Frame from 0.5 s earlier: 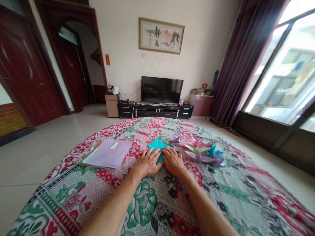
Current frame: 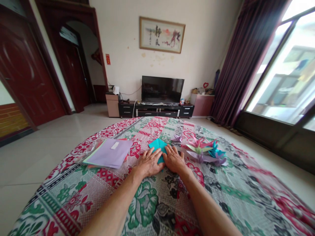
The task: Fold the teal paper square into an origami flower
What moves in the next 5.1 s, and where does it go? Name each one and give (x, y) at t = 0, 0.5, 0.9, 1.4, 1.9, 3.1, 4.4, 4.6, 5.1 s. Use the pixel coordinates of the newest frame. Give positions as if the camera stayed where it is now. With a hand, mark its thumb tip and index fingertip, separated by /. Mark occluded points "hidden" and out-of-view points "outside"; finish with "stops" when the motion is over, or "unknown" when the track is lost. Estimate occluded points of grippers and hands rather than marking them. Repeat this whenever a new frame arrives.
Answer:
teal origami paper: (158, 147) (158, 147) (159, 148) (159, 148) (159, 147) (164, 157) (160, 147) (161, 147) (159, 140)
left hand: (163, 164)/(163, 153) (164, 164)/(163, 152) (164, 164)/(163, 153) (164, 164)/(163, 153) (163, 164)/(163, 150) (155, 158)/(161, 154) (157, 153)/(152, 139) (155, 153)/(152, 140) (154, 153)/(158, 151)
right hand: (164, 153)/(164, 148) (165, 151)/(165, 146) (165, 157)/(167, 145) (168, 148)/(166, 146) (168, 146)/(164, 140) (174, 158)/(171, 152) (166, 158)/(165, 148) (166, 159)/(163, 157) (169, 152)/(165, 151)

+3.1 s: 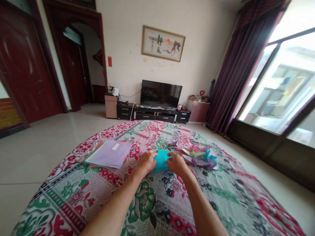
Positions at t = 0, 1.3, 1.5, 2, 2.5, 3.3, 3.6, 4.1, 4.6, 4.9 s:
teal origami paper: (161, 160) (158, 150) (159, 150) (158, 144) (156, 152) (160, 154) stops
left hand: (153, 160)/(158, 156) (155, 155)/(151, 142) (153, 156)/(151, 143) (152, 155)/(156, 154) (156, 164)/(158, 164) (153, 164)/(157, 166) (154, 165)/(158, 166) (150, 162)/(155, 162) (152, 157)/(155, 150) (153, 157)/(153, 158)
right hand: (171, 161)/(168, 155) (163, 161)/(163, 151) (163, 161)/(161, 159) (166, 155)/(162, 154) (170, 157)/(166, 155) (163, 162)/(162, 160) (162, 165)/(157, 161) (163, 162)/(161, 162) (161, 162)/(161, 166) (162, 162)/(162, 166)

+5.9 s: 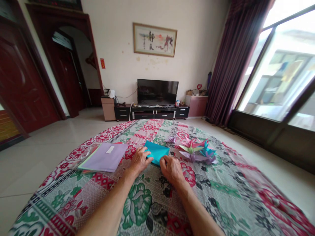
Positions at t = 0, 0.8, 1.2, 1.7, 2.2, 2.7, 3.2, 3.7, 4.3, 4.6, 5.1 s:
left hand: (152, 158)/(152, 155) (153, 158)/(153, 154) (153, 156)/(153, 151) (154, 157)/(153, 150) (154, 157)/(153, 150) (154, 157)/(152, 149) (154, 157)/(153, 150) (155, 157)/(152, 150) (155, 157)/(152, 149) (155, 157)/(152, 150) (150, 152)/(154, 148)
right hand: (163, 159)/(162, 165) (160, 174)/(152, 171) (161, 172)/(151, 169) (162, 173)/(151, 169) (164, 172)/(152, 170) (164, 173)/(152, 170) (165, 170)/(156, 165) (165, 171)/(155, 166) (164, 174)/(151, 167) stops

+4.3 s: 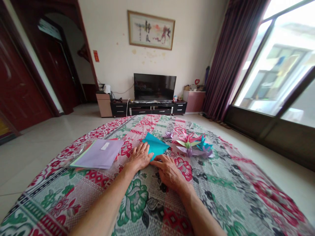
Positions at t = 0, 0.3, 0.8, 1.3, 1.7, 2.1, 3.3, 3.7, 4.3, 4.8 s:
left hand: (152, 153)/(149, 145) (152, 153)/(149, 146) (147, 147)/(151, 144) (147, 147)/(151, 144) (148, 148)/(150, 150) (148, 149)/(149, 150) (149, 148)/(151, 143) (149, 151)/(151, 143) (145, 143)/(148, 142) (144, 140)/(147, 140)
right hand: (160, 169)/(148, 162) (160, 169)/(148, 162) (160, 170)/(148, 163) (160, 170)/(148, 163) (160, 169)/(148, 163) (160, 169)/(148, 164) (151, 162)/(144, 160) stops

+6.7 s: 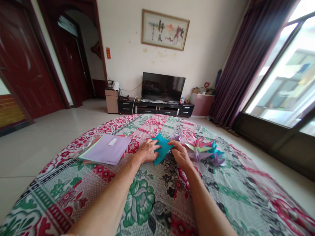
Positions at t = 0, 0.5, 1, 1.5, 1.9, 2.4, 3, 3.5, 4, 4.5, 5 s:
left hand: (157, 153)/(161, 147) (148, 149)/(156, 151) (148, 149)/(152, 147) (145, 146)/(151, 148) (144, 148)/(152, 148) (147, 150)/(154, 151) (148, 153)/(155, 154) (149, 154)/(157, 158) (157, 152)/(156, 156) (159, 153)/(158, 156) (158, 152)/(163, 151)
right hand: (174, 151)/(168, 144) (170, 157)/(159, 148) (165, 160)/(158, 154) (171, 161)/(159, 154) (169, 158)/(162, 156) (166, 153)/(161, 153) (165, 150)/(163, 150) (165, 150)/(162, 148) (166, 145)/(167, 136) (167, 146)/(165, 144) (168, 146)/(165, 142)

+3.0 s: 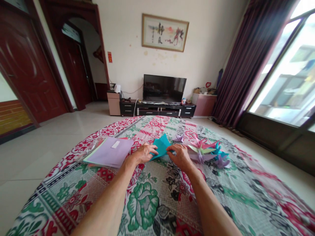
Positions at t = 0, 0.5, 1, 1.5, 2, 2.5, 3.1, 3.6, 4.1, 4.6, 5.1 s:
left hand: (151, 155)/(158, 156) (152, 157)/(160, 160) (160, 155)/(159, 158) (162, 156)/(161, 158) (161, 154)/(165, 153) (160, 154)/(165, 154) (160, 153)/(166, 153) (161, 154)/(166, 154) stops
right hand: (168, 152)/(166, 152) (167, 152)/(165, 150) (168, 147)/(170, 138) (169, 148)/(168, 146) (171, 148)/(168, 144) (171, 147)/(167, 142) (170, 147)/(167, 142) (168, 153)/(165, 152) (165, 159)/(163, 158) (164, 160)/(163, 159) (163, 162)/(163, 159)

